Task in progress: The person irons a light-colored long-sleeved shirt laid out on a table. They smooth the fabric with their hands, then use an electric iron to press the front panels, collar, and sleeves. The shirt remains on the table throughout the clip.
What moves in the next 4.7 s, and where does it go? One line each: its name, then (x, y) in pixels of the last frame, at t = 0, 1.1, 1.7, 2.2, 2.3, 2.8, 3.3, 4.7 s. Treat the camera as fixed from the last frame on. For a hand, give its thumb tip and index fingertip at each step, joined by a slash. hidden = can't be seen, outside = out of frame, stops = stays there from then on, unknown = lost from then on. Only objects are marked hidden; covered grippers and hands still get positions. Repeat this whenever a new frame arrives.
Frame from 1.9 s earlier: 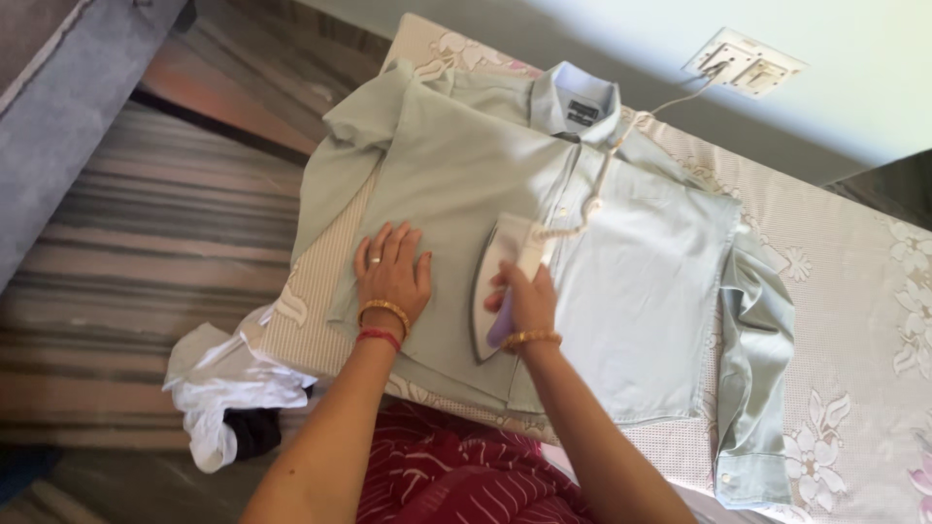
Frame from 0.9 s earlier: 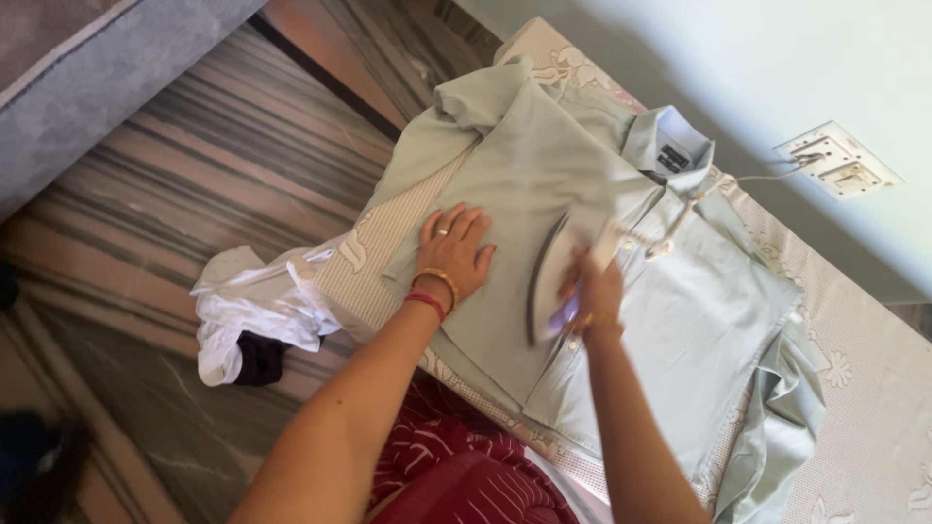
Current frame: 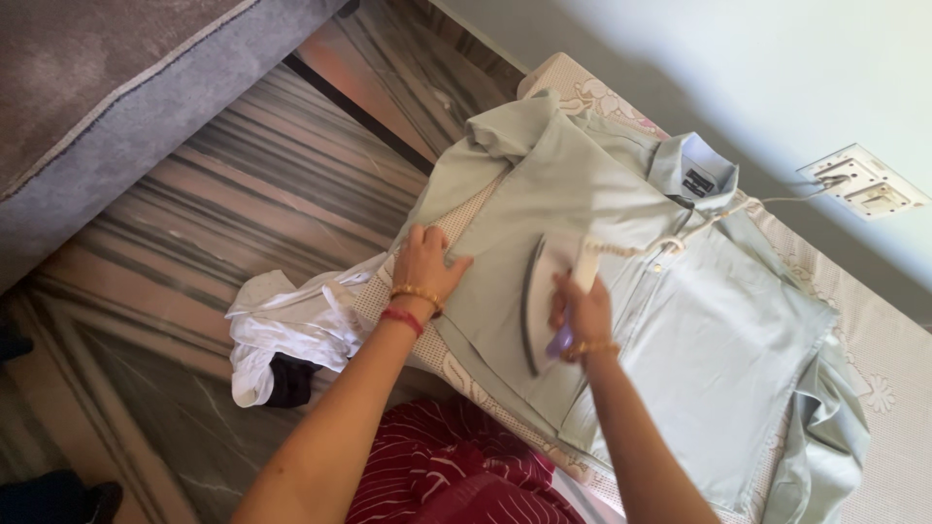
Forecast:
white and purple electric iron: (559, 298) (535, 236) (517, 241) (509, 258) (502, 259) (500, 301) (524, 259) (546, 265)
left hand: (467, 261)/(442, 248) (433, 259)/(423, 262) (423, 249)/(420, 265) (429, 249)/(419, 267) (428, 247)/(420, 264) (428, 251)/(421, 265) (428, 255)/(423, 269) (431, 277)/(415, 283)
right hand: (558, 276)/(565, 280) (536, 207)/(545, 217) (539, 203)/(523, 219) (524, 220)/(509, 241) (521, 225)/(503, 241) (527, 324)/(523, 287) (496, 254)/(528, 236) (527, 233)/(560, 229)

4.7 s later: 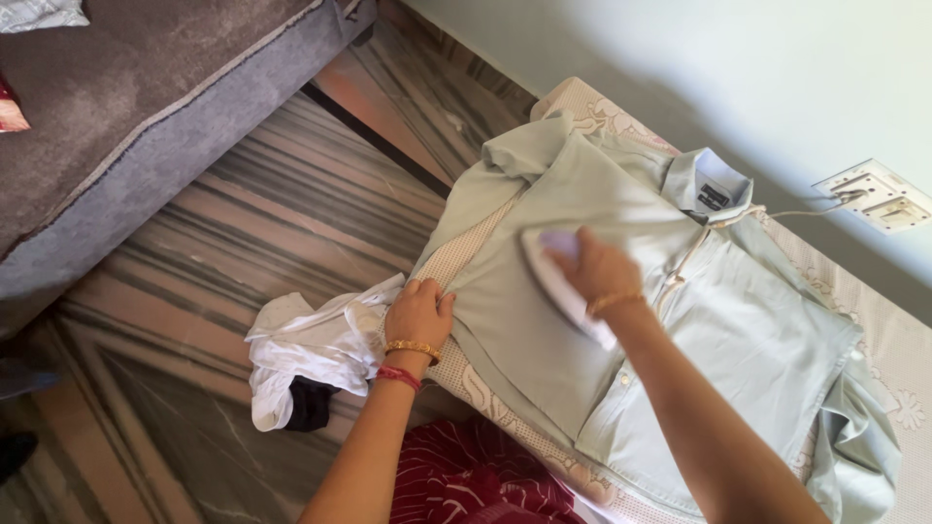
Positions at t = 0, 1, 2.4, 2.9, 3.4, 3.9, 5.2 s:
white and purple electric iron: (568, 284) (564, 330) (736, 401) (817, 387) (804, 431) (802, 440) (684, 386)
left hand: (453, 296)/(436, 301) (461, 301)/(443, 300) (449, 296)/(431, 298) (447, 294)/(429, 296) (446, 292)/(429, 277) (688, 429)/(704, 382) (550, 320)/(535, 330)
right hand: (548, 253)/(581, 248) (537, 315)/(571, 308) (728, 374)/(726, 393) (807, 370)/(806, 390) (784, 434)/(796, 443) (808, 440)/(829, 448) (687, 378)/(698, 379)

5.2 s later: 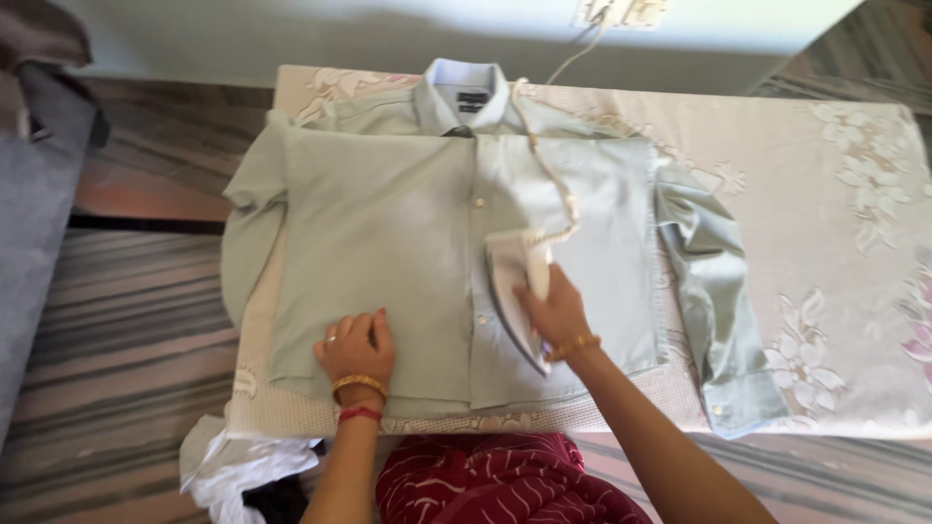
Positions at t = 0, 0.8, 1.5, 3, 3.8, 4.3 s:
white and purple electric iron: (521, 294) (606, 331) (624, 244) (562, 348) (614, 339) (613, 322)
left hand: (380, 312)/(375, 328) (331, 321)/(324, 334) stops
right hand: (518, 287)/(531, 279) (599, 330)/(607, 330) (621, 229)/(633, 231) (556, 360)/(559, 338) (612, 331)/(620, 338) (606, 305)/(619, 313)

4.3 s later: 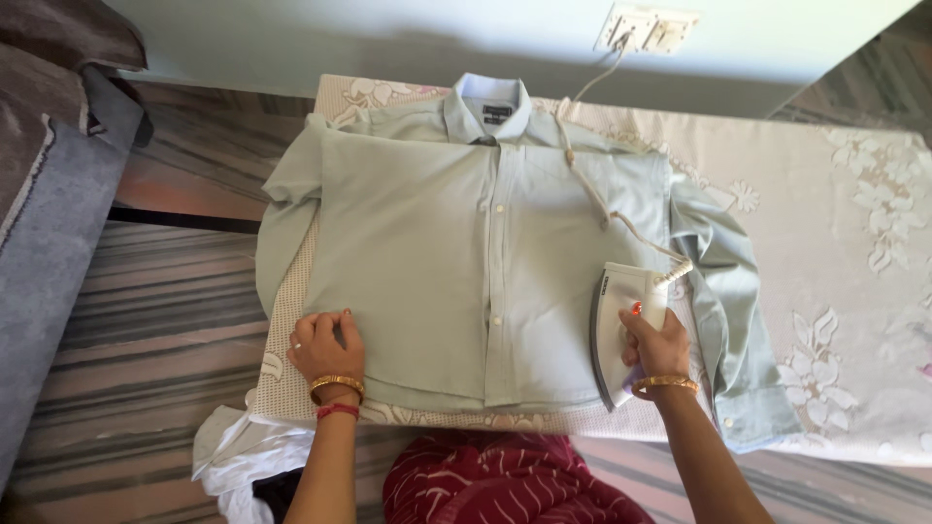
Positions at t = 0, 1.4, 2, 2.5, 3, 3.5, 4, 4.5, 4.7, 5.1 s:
white and purple electric iron: (628, 327) (523, 290) (482, 335) (600, 335) (568, 293) (563, 309) (557, 264) (463, 320) (462, 271) (464, 304)
left hand: (349, 315)/(343, 324) (349, 310)/(342, 320) (350, 311)/(343, 319) (352, 305)/(346, 313) (507, 344)/(487, 326) (507, 360)/(498, 362) (455, 363)/(451, 366) (329, 334)/(305, 336) (312, 334)/(300, 338) (308, 333)/(301, 340)
right hand: (622, 311)/(634, 319) (521, 281)/(521, 272) (476, 354)/(477, 328) (601, 327)/(605, 326) (561, 281)/(571, 283) (557, 299)/(565, 300) (557, 234)/(559, 240) (443, 303)/(458, 311) (442, 253)/(458, 260) (444, 290)/(460, 295)

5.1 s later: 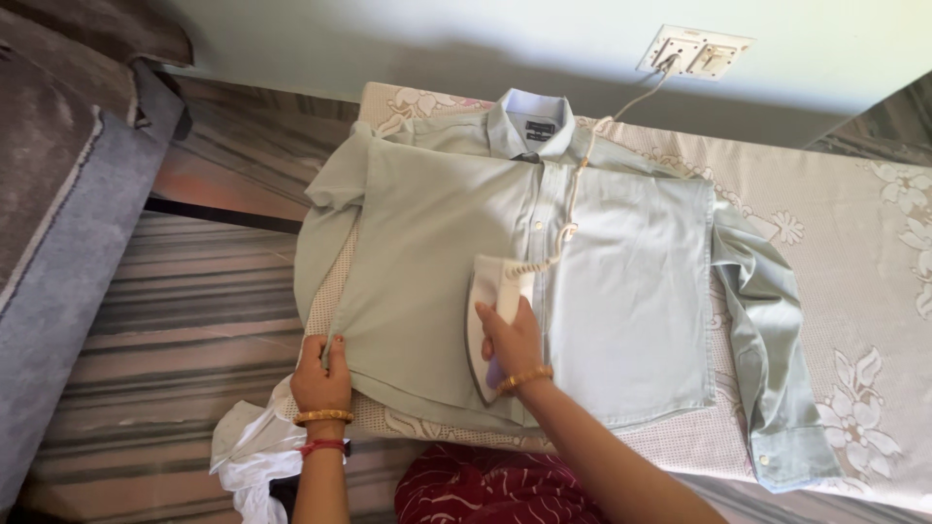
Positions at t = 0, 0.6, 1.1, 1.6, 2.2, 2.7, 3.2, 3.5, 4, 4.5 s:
white and purple electric iron: (499, 320) (499, 337) (499, 360) (504, 285) (505, 259) (495, 293) (469, 341) (437, 269) (385, 312) (377, 320)
left hand: (338, 339)/(331, 346) (338, 339)/(331, 346) (339, 338)/(330, 345) (337, 339)/(327, 348) (336, 342)/(327, 348) (335, 345)/(326, 349) (330, 345)/(321, 337) (325, 347)/(313, 338) (314, 351)/(308, 341) (295, 360)/(302, 343)
right hand: (480, 305)/(495, 311) (480, 329)/(492, 330) (480, 351)/(490, 353) (486, 269)/(497, 279) (486, 239)/(498, 247) (479, 277)/(490, 285) (456, 340)/(465, 339) (419, 254)/(433, 259) (362, 307)/(377, 299) (360, 292)/(367, 306)

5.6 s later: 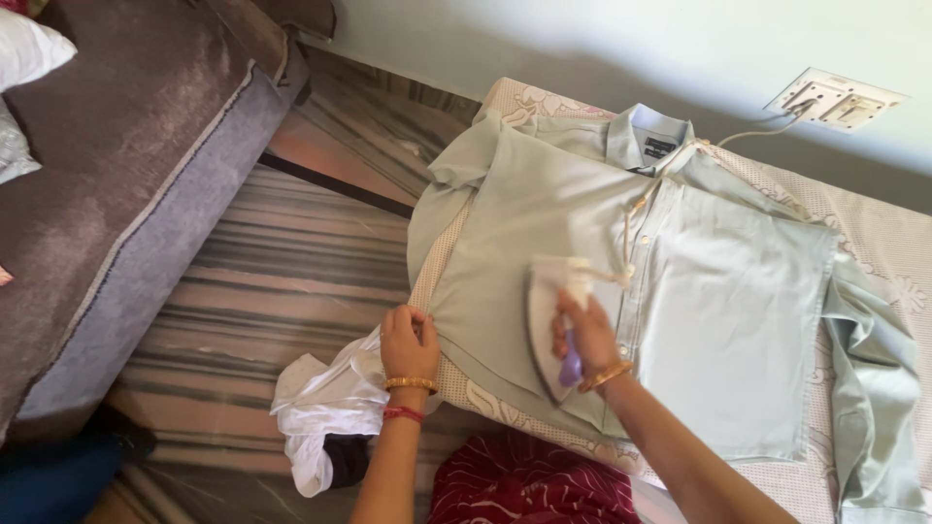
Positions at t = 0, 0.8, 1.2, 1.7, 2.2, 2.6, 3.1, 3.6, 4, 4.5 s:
white and purple electric iron: (559, 322) (489, 291) (507, 356) (546, 352) (522, 247) (497, 316) (596, 299) (564, 327) (671, 394) (669, 333)
right hand: (561, 292)/(560, 308) (483, 268)/(486, 283) (498, 360)/(505, 369) (539, 334)/(536, 343) (515, 215)/(519, 233) (485, 303)/(489, 300) (599, 265)/(599, 287) (555, 302)/(554, 313) (679, 364)/(665, 370) (680, 309)/(672, 320)

